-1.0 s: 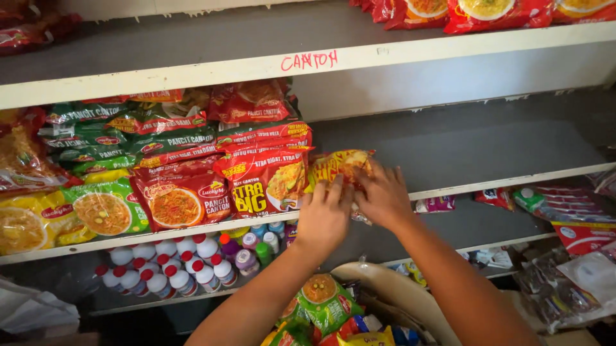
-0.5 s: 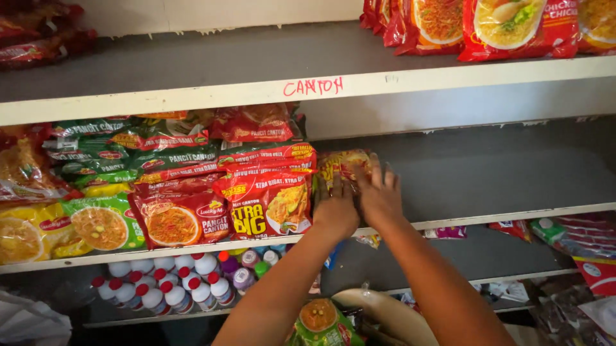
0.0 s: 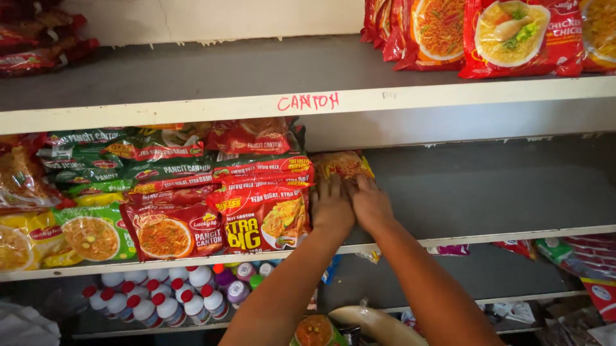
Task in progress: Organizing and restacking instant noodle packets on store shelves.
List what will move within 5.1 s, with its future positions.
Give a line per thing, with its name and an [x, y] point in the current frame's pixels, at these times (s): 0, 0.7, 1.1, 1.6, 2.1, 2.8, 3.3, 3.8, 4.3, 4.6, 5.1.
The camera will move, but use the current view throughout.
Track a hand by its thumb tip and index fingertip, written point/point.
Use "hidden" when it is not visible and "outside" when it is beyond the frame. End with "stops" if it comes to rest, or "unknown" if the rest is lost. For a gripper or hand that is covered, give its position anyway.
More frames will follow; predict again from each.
left hand: [348, 203]/[343, 178] [352, 200]/[344, 180] [359, 204]/[354, 188] [361, 264]/[364, 237] [84, 190]/[106, 153] outside outside outside outside outside outside
right hand: [353, 195]/[347, 181] [357, 193]/[351, 182] [365, 195]/[361, 183] [386, 232]/[375, 205] [146, 155]/[129, 125] outside outside outside outside outside outside

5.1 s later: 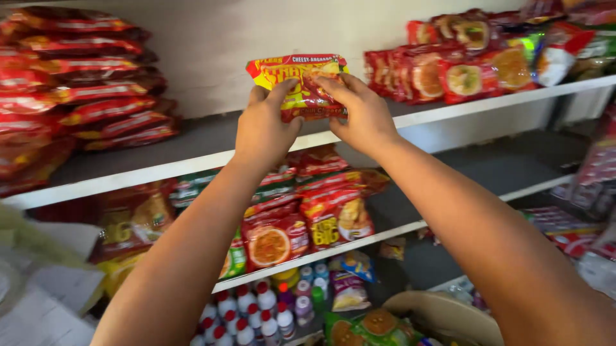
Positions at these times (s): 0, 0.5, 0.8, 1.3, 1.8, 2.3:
yellow and red Xtra Big noodle packets: [298, 86] [382, 106] [392, 114] [396, 158] [388, 177] [383, 186]
left hand: [300, 121]/[292, 79] [395, 140]/[395, 108] [397, 153]/[405, 127] [402, 188]/[414, 169] [396, 197]/[400, 180] [393, 198]/[387, 184]
right hand: [333, 121]/[317, 76] [421, 140]/[417, 105] [428, 153]/[431, 127] [432, 184]/[432, 162] [418, 197]/[414, 176] [415, 193]/[402, 176]

